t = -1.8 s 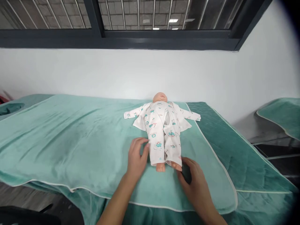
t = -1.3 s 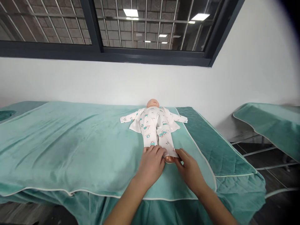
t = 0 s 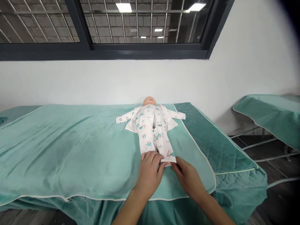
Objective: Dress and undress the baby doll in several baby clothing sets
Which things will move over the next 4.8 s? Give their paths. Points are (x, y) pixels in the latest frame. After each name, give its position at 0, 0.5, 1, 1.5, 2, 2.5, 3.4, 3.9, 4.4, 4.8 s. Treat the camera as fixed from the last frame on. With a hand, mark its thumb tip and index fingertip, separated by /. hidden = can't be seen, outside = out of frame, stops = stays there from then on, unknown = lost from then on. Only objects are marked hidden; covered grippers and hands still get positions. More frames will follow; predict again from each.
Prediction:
left hand: (165, 162)/(165, 160) (161, 166)/(164, 161) (145, 165)/(148, 156) (140, 159)/(143, 156) (140, 170)/(143, 165) (135, 143)/(138, 139) (149, 132)/(151, 125) (143, 132)/(144, 133) (142, 138)/(144, 139) (140, 132)/(142, 130)
right hand: (173, 163)/(172, 166) (180, 168)/(179, 170) (163, 161)/(158, 155) (156, 159)/(153, 160) (161, 168)/(156, 162) (174, 145)/(169, 137) (167, 132)/(163, 129) (167, 134)/(166, 133) stops

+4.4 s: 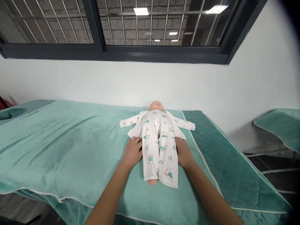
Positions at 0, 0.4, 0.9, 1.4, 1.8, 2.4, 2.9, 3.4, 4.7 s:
left hand: (144, 147)/(146, 147) (142, 140)/(144, 137) (155, 136)/(152, 131) (138, 134)/(134, 130) (141, 138)/(141, 134) (132, 133)/(131, 132) (129, 128)/(129, 132) (161, 133)/(161, 134) (155, 112)/(157, 113)
right hand: (170, 146)/(170, 147) (171, 145)/(171, 146) (171, 146)/(170, 146) (171, 146)/(171, 149) (173, 144)/(172, 147) (184, 135)/(182, 133) (176, 128)/(179, 131) (175, 127)/(175, 127) (178, 126)/(175, 125)

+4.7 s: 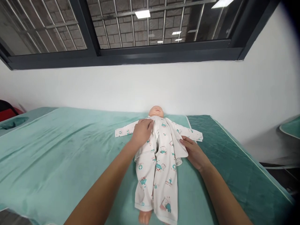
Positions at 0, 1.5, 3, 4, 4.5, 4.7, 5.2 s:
left hand: (152, 123)/(155, 122) (153, 116)/(155, 117) (154, 116)/(154, 116) (153, 117)/(153, 119) (154, 117)/(155, 119) stops
right hand: (180, 140)/(176, 138) (156, 117)/(160, 120) (157, 116)/(155, 117) (155, 118)/(155, 118) stops

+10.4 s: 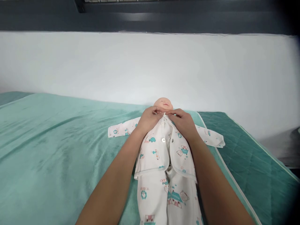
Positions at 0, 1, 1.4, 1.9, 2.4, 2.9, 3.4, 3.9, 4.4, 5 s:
left hand: (163, 113)/(166, 112) (164, 126)/(166, 126) (169, 126)/(170, 126) (167, 127)/(167, 126) (169, 127)/(167, 127) (167, 128)/(160, 122) (162, 132)/(163, 132) (169, 145)/(167, 146) (173, 146)/(173, 145) (174, 146)/(169, 144)
right hand: (169, 114)/(166, 114) (170, 129)/(173, 129) (175, 126)/(173, 125) (167, 130)/(169, 126) (168, 132)/(166, 127) (165, 133)/(166, 122) (165, 142)/(170, 131) (174, 147)/(185, 158) (176, 148)/(177, 146) (175, 150)/(172, 142)

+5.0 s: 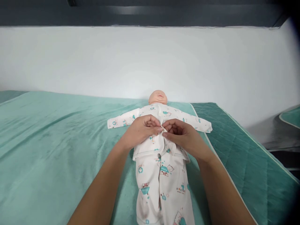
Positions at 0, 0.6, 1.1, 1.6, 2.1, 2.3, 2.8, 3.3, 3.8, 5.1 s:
white printed baby pants: (160, 173) (160, 173) (160, 173) (160, 173) (160, 173) (160, 173) (160, 173) (160, 173) (160, 173) (160, 166)
white printed baby shirt: (160, 128) (160, 128) (160, 128) (159, 127) (158, 125) (158, 126) (157, 126) (157, 125) (157, 124) (156, 137)
left hand: (164, 129)/(160, 128) (163, 131)/(159, 126) (159, 129)/(159, 131) (143, 113)/(145, 116) (127, 126)/(129, 115) (117, 127)/(114, 116) (105, 123)/(109, 112) (104, 123)/(111, 116) (105, 123)/(111, 116) (136, 220)/(136, 213)
right hand: (165, 133)/(163, 127) (160, 138)/(159, 130) (175, 122)/(173, 121) (170, 122)/(170, 112) (179, 129)/(176, 117) (179, 144)/(178, 126) (203, 131)/(204, 124) (204, 133)/(203, 130) (198, 148)/(195, 129) outside

